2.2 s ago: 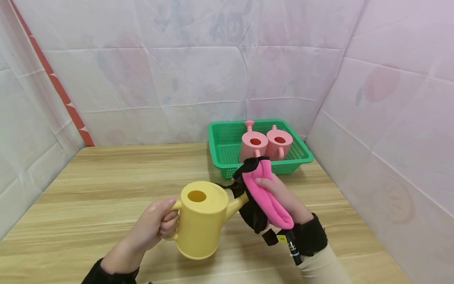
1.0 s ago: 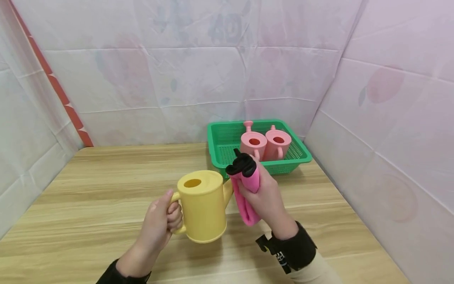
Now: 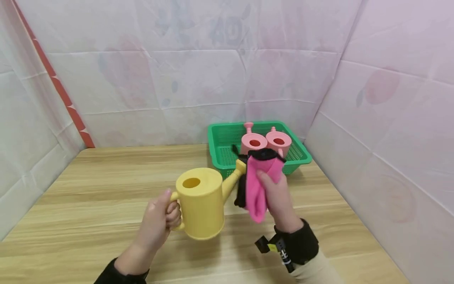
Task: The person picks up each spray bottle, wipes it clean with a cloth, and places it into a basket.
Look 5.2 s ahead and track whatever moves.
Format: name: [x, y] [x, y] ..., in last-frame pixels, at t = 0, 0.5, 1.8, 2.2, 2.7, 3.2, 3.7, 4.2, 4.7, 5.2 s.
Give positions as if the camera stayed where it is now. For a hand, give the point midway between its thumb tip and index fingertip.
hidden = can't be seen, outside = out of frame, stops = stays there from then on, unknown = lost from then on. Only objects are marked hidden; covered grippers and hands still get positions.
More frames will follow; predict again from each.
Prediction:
yellow watering can: [201, 204] [201, 224] [234, 171] [197, 200] [198, 198] [232, 168] [196, 202] [197, 195] [196, 170] [191, 197]
pink and black cloth: [258, 183] [213, 208] [203, 206] [222, 191] [223, 191] [202, 203] [217, 191] [221, 187] [203, 200] [217, 191]
left hand: [173, 206] [208, 214] [197, 215] [195, 218] [189, 214] [193, 215] [193, 217] [181, 207] [192, 212] [194, 220]
right hand: [259, 175] [207, 197] [196, 196] [219, 183] [219, 178] [196, 195] [214, 179] [220, 173] [196, 192] [214, 180]

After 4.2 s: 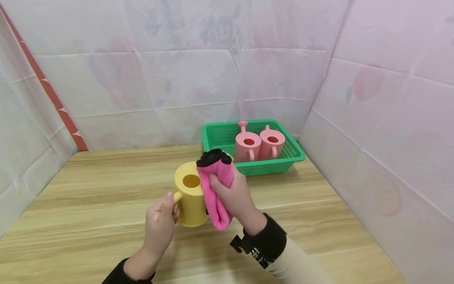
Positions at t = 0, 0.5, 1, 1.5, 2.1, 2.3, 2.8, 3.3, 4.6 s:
yellow watering can: [192, 196] [190, 171] [185, 198] [191, 204] [178, 203] [182, 201] [193, 204] [190, 181] [175, 198]
pink and black cloth: [216, 187] [197, 201] [212, 191] [213, 199] [205, 204] [211, 198] [223, 187] [205, 206] [200, 201]
left hand: [176, 208] [187, 212] [189, 221] [177, 211] [196, 220] [196, 226] [204, 238] [214, 229] [209, 229]
right hand: [214, 174] [191, 193] [208, 181] [212, 188] [203, 190] [209, 186] [213, 179] [196, 199] [198, 197]

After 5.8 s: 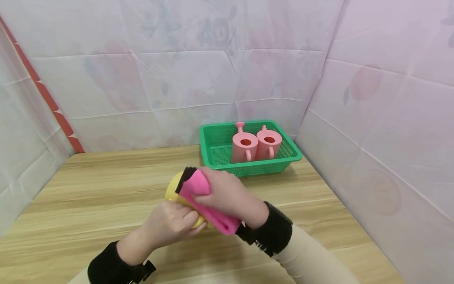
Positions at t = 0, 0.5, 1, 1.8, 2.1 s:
yellow watering can: [176, 192] [175, 194] [192, 201] [198, 217] [196, 207]
pink and black cloth: [204, 197] [202, 199] [219, 184] [201, 197] [209, 186]
left hand: [202, 225] [200, 227] [198, 232] [203, 232] [201, 236]
right hand: [200, 191] [199, 191] [212, 179] [195, 191] [204, 184]

